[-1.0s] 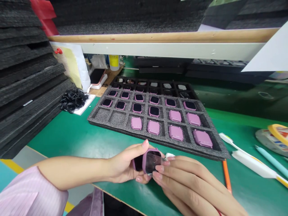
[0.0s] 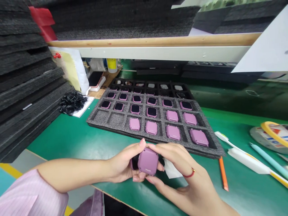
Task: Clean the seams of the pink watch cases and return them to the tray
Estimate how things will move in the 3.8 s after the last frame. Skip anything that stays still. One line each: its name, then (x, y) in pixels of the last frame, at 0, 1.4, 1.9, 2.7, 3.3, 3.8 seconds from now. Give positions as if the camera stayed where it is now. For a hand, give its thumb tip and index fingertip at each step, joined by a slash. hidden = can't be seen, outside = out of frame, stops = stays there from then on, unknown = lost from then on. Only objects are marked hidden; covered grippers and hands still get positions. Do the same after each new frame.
pink watch case: (148, 161) (118, 120) stops
pink watch case: (135, 162) (144, 156) (149, 159) stops
clear screen film: hidden (146, 156) (168, 144) (177, 147) (161, 155) (151, 160)
left hand: (149, 138)/(158, 166) (145, 134)/(152, 156) (146, 135)/(163, 157) (147, 139)/(165, 158) (146, 138)/(161, 159) (147, 139)/(160, 159)
right hand: (150, 169)/(149, 147) (145, 164)/(151, 159) (179, 148)/(178, 149) (181, 155)/(186, 148) (171, 167)/(166, 165) (157, 177)/(149, 172)

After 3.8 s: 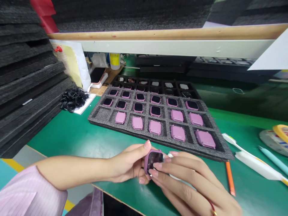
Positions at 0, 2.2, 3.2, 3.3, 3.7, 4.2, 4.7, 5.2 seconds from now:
pink watch case: (154, 163) (101, 113) stops
bunch of four pink watch cases: (130, 106) (130, 106) (127, 103) (129, 102) (152, 135) (156, 164) (163, 168) (163, 169)
left hand: (153, 140)/(165, 160) (112, 98)/(109, 97) (126, 107)/(123, 102) (130, 106)/(126, 101) (150, 139)/(153, 148) (157, 141)/(168, 164) (158, 148)/(165, 168) (167, 192)/(177, 169)
right hand: (162, 180)/(154, 175) (205, 192)/(197, 182) (130, 107)/(130, 102) (130, 107)/(130, 101) (155, 129)/(158, 110) (147, 164)/(147, 141) (147, 171)/(157, 135) (147, 176)/(159, 134)

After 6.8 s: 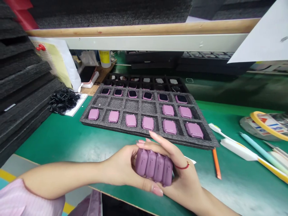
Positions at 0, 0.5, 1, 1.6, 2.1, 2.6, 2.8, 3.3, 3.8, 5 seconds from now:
bunch of four pink watch cases: (154, 166) (147, 166) (148, 170) (148, 175) (151, 168) (150, 162) (146, 160) (140, 151) (140, 149) (144, 151)
orange plastic pry stick: (216, 163) (216, 163) (216, 163) (216, 163) (216, 163) (216, 163) (216, 163) (216, 163) outside (216, 155)
left hand: (164, 208)/(166, 178) (167, 200)/(163, 169) (156, 182)/(165, 161) (155, 181)/(169, 168) (157, 185)/(168, 151) (165, 196)/(155, 141) (163, 191)/(150, 139) (154, 169)/(145, 135) (156, 165)/(147, 141) (156, 174)/(149, 145)
right hand: (141, 173)/(152, 133) (138, 178)/(142, 144) (164, 142)/(141, 134) (163, 177)/(140, 135) (134, 173)/(149, 128) (137, 172)/(153, 128) (137, 164)/(145, 129) (231, 138)/(222, 137) outside (177, 146)/(174, 151)

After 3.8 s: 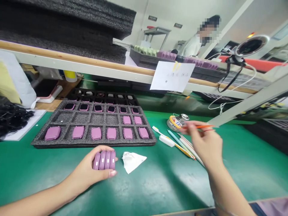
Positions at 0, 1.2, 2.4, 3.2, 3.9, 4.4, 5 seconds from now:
orange plastic pry stick: (199, 127) (144, 148) (138, 157) (139, 164) (138, 163) (140, 158) (140, 159)
left hand: (117, 171)/(111, 152) (118, 179)/(113, 155) (118, 172)/(113, 153) (120, 174)/(112, 154) (121, 171)/(112, 154) (121, 172)/(112, 154) (120, 174)/(112, 154)
right hand: (187, 123)/(183, 123) (129, 149)/(129, 153) (121, 163)/(121, 166) (118, 165)/(121, 171) (119, 162)/(122, 170) (120, 162)/(123, 167) (120, 162)/(123, 167)

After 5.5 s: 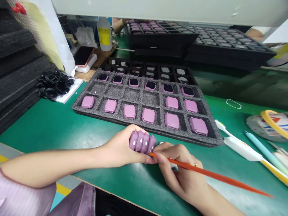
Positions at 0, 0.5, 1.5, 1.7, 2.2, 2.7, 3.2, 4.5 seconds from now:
orange plastic pry stick: (210, 174) (216, 176) (201, 175) (198, 177) (201, 174) (193, 164) (194, 179) (191, 182)
left hand: (157, 165)/(146, 137) (155, 164)/(145, 138) (157, 170)/(147, 144) stops
right hand: (157, 154)/(162, 164) (160, 155)/(163, 163) (148, 156)/(155, 165) (149, 157)/(153, 164) (150, 155)/(156, 165) (147, 152)/(151, 163) (147, 155)/(151, 165) (149, 156)/(152, 166)

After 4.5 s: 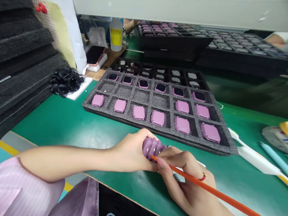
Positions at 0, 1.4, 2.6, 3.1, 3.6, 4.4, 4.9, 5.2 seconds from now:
orange plastic pry stick: (208, 188) (206, 188) (213, 176) (209, 173) outside (259, 176) stops
narrow folded white wipe: (258, 160) (258, 160) (258, 160) (258, 160) (264, 159) (271, 158) (177, 169) (174, 167)
right hand: (160, 158)/(164, 169) (159, 157)/(163, 168) (162, 161)/(162, 161) (159, 160)/(159, 163) (287, 142)/(280, 144) (257, 149)/(257, 150) (172, 166)/(164, 162) (173, 166)/(166, 161)

